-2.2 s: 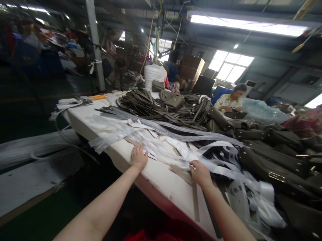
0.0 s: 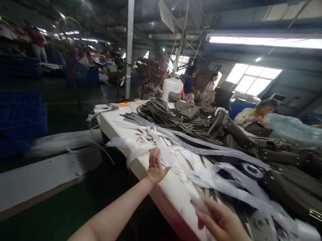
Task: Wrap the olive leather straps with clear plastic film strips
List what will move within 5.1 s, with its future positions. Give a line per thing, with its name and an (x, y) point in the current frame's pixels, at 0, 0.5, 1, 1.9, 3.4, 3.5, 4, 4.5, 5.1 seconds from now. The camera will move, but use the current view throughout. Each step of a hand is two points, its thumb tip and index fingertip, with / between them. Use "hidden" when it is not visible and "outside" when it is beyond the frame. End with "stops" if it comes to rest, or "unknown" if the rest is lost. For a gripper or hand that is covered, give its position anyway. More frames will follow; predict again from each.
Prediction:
clear plastic film sleeve: (174, 167) (135, 202) outside outside (162, 212) (162, 211) (163, 212) (162, 220) (173, 216)

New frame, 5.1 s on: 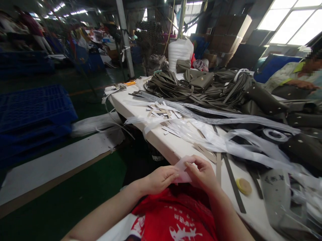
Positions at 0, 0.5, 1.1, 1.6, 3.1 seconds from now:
clear plastic film sleeve: (183, 170) (181, 166) (175, 165) (167, 175) (178, 159)
left hand: (180, 175)/(184, 183) (180, 168)/(182, 179) (171, 158)/(178, 161) (175, 161)/(165, 167) unknown
right hand: (186, 164)/(186, 168) (193, 162)/(189, 166) (187, 166)/(190, 172) (185, 166)/(185, 168) (185, 156)/(185, 159)

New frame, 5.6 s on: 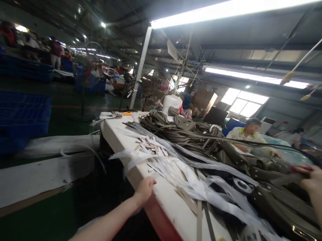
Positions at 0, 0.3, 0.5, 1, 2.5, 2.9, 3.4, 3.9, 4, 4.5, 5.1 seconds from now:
clear plastic film sleeve: (150, 184) (153, 193) (153, 203) (150, 211) (143, 226) (148, 230) (152, 232) (154, 240) outside outside outside
olive leather strap: hidden (244, 186) (218, 187) (199, 203) (195, 204) (195, 205) (194, 208) (192, 208) (193, 210) (189, 211) (188, 214)
left hand: (153, 180)/(155, 184) (154, 191)/(157, 198) (155, 200)/(159, 207) (152, 207)/(155, 218) (146, 219)/outside (148, 224)/outside (150, 229)/outside (152, 236)/outside (153, 238)/outside outside outside

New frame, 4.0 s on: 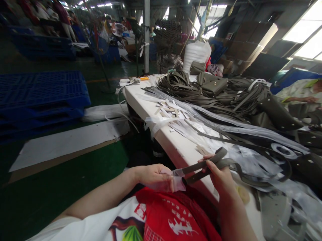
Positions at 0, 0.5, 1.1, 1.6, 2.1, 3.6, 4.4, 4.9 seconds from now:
clear plastic film sleeve: (175, 181) (178, 185) (176, 188) (173, 190) (172, 179) (170, 189) (167, 195) (171, 183)
olive leather strap: (214, 165) (209, 165) (208, 166) (207, 163) (210, 168) (200, 162) (202, 168) (205, 167)
left hand: (173, 178)/(173, 194) (177, 180)/(179, 195) (177, 182)/(177, 197) (178, 176)/(177, 190) (176, 169)/(177, 182) (174, 177)/(176, 175) (180, 183)/(178, 198) (181, 172)/(177, 185)
right hand: (207, 160)/(206, 157) (194, 166)/(193, 169) (187, 172)/(185, 175) (181, 173)/(180, 178) (218, 164)/(209, 165) (180, 175)/(177, 178) (187, 180)/(183, 177) (191, 165)/(184, 172)

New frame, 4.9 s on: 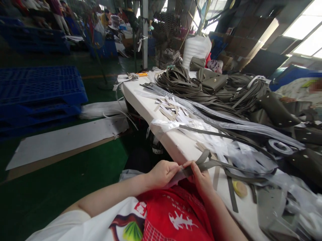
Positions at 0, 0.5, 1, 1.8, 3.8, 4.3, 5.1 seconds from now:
clear plastic film sleeve: (172, 179) (173, 175) (144, 161) (146, 157) (158, 158) (157, 160) (157, 171)
olive leather strap: (205, 163) (204, 163) (210, 154) (212, 147) (211, 139) (206, 142) (206, 149)
left hand: (182, 168)/(178, 180) (185, 163)/(178, 170) (184, 153)/(177, 160) (189, 145)/(186, 152) (190, 140)/(184, 151) (181, 144)/(176, 155) (190, 146)/(181, 158)
right hand: (192, 162)/(185, 168) (210, 151)/(206, 159) (236, 138)/(229, 144) (200, 138)/(195, 144) (206, 129)/(200, 138) (228, 123)/(221, 130) (237, 124)/(228, 125)

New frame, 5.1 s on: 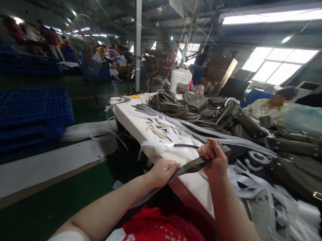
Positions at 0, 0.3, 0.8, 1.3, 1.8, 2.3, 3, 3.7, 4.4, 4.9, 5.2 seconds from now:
clear plastic film sleeve: (150, 194) (150, 201) (149, 186) (173, 157) (172, 155) (172, 155) (170, 157) (154, 177) (155, 168) (158, 171) (160, 174)
olive leather strap: (194, 165) (196, 159) (193, 151) (186, 152) (184, 152) (186, 149) (187, 145) (185, 145) (185, 142) (195, 139) (199, 138)
left hand: (180, 163)/(173, 177) (180, 160)/(173, 175) (179, 153)/(176, 164) (180, 150)/(178, 164) (177, 149)/(174, 163) (176, 150)/(176, 160) (177, 145)/(175, 157) (173, 145)/(169, 155) (175, 143)/(173, 154) (178, 144)/(177, 155) (180, 145)/(178, 156)
right hand: (214, 141)/(209, 141) (207, 144)/(204, 139) (186, 154)/(184, 151) (193, 135)/(189, 140) (198, 132)/(194, 135) (187, 137)/(183, 136) (189, 131)/(186, 136) (197, 125)/(193, 130) (195, 125)/(192, 133) (201, 126)/(195, 134) (189, 134)/(179, 138)

